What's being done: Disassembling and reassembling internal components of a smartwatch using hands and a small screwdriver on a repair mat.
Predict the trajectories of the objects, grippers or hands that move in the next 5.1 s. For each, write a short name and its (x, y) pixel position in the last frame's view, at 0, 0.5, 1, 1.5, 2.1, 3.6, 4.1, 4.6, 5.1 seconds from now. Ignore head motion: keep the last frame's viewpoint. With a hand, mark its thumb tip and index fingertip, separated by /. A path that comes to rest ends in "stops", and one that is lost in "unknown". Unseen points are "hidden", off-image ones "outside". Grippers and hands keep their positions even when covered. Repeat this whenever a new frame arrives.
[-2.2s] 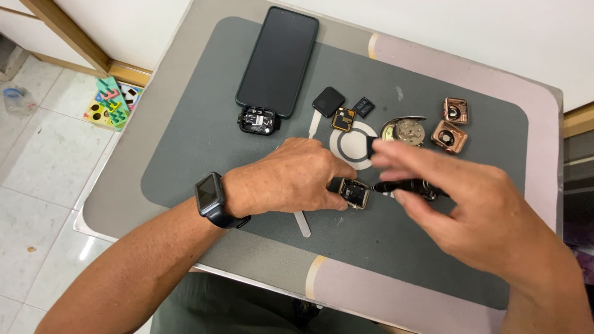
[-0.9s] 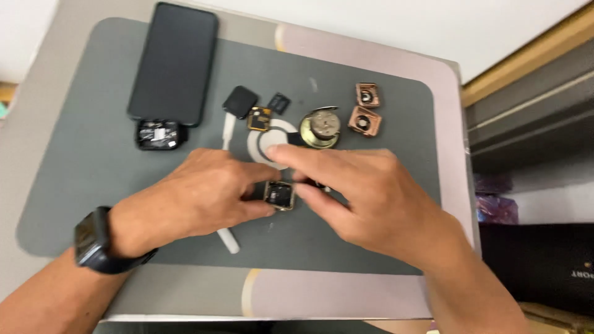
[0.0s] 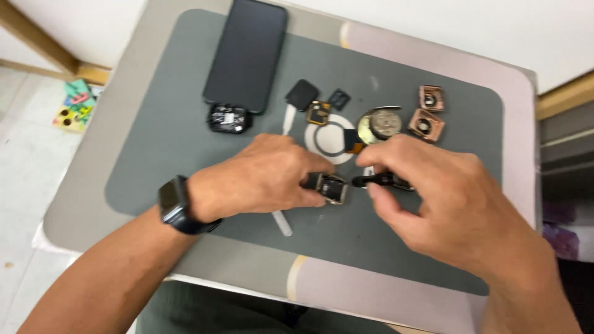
left hand: (320, 201)/(327, 181) (321, 203)/(330, 178) (320, 200)/(321, 186) (319, 201)/(318, 189) (322, 205)/(329, 180) (312, 203)/(332, 175) (322, 201)/(324, 186) (322, 203)/(330, 179) (321, 204)/(328, 181)
right hand: (381, 188)/(366, 167) (366, 164)/(363, 143) (370, 189)/(344, 146) (359, 173)/(352, 144) (371, 190)/(343, 150) (363, 168)/(356, 148) (368, 172)/(383, 183) (366, 187)/(342, 150) (370, 170)/(362, 135)

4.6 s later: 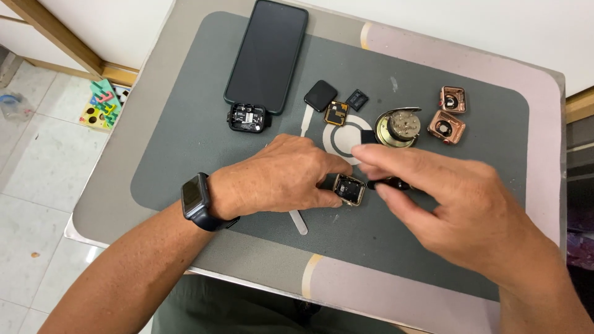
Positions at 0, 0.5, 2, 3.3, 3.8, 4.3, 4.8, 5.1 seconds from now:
small black screwdriver: (394, 184) (403, 178) (416, 185) (402, 178) (396, 182) (399, 180) (402, 179) (406, 178)
right hand: (384, 190)/(361, 152) (389, 172)/(382, 137) (389, 171)/(407, 181) (393, 180)/(369, 129) (389, 185)/(361, 145) (396, 188)/(366, 131) (386, 168)/(383, 143) (378, 173)/(376, 145)

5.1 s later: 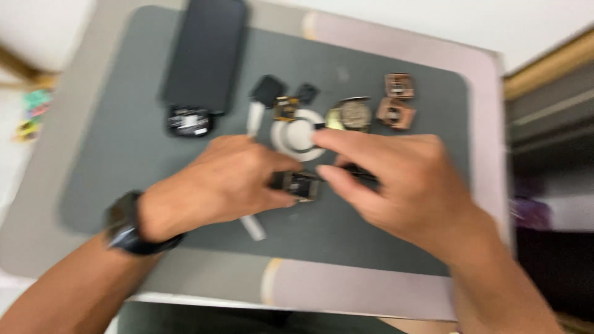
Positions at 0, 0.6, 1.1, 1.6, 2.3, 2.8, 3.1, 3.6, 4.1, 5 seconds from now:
small black screwdriver: (355, 172) (359, 176) (342, 176) (351, 171) (348, 173) (348, 173) (349, 173) (349, 175) (346, 176) (345, 171)
left hand: (287, 201)/(294, 181) (285, 201)/(297, 174) (292, 199)/(292, 186) (292, 201)/(298, 180) (291, 201)/(284, 187) (285, 202)/(304, 173) (286, 200)/(299, 167) (293, 203)/(302, 169) (292, 200)/(300, 179) (290, 201)/(300, 169)
right hand: (327, 169)/(321, 141) (331, 162)/(321, 138) (335, 182)/(308, 148) (337, 165)/(316, 131) (335, 170)/(314, 134) (340, 176)/(294, 145) (331, 169)/(306, 135) (331, 167)/(317, 145) (337, 182)/(322, 165) (340, 182)/(319, 112)

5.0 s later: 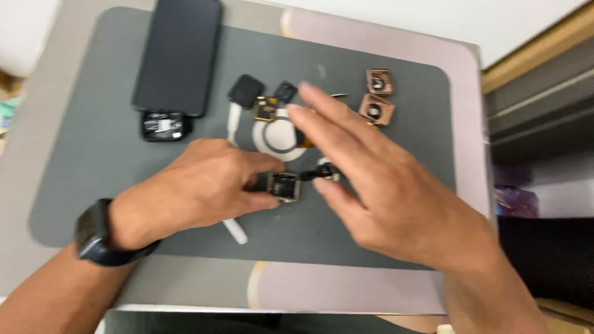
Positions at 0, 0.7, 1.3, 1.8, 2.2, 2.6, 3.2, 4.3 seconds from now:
left hand: (274, 202)/(284, 170) (275, 201)/(270, 193) (275, 204)/(284, 180) (271, 203)/(276, 187) (272, 204)/(280, 183) (272, 206)/(280, 182) (267, 203)/(283, 173) (274, 206)/(284, 176)
right hand: (320, 183)/(293, 113) (316, 167)/(290, 132) (318, 162)/(296, 139) (318, 178)/(289, 122) (306, 169)/(291, 149) (311, 160)/(292, 139) (306, 163)/(324, 178) (312, 164)/(300, 148)

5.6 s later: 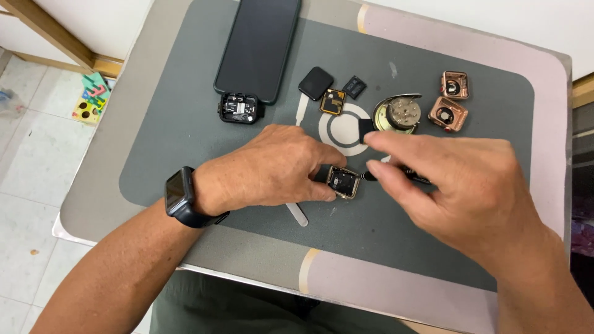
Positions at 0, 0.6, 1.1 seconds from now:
left hand: (331, 199)/(340, 174) (327, 191)/(318, 184) (319, 197)/(341, 170)
right hand: (384, 156)/(376, 143) (373, 165)/(367, 150) (384, 153)/(398, 168)

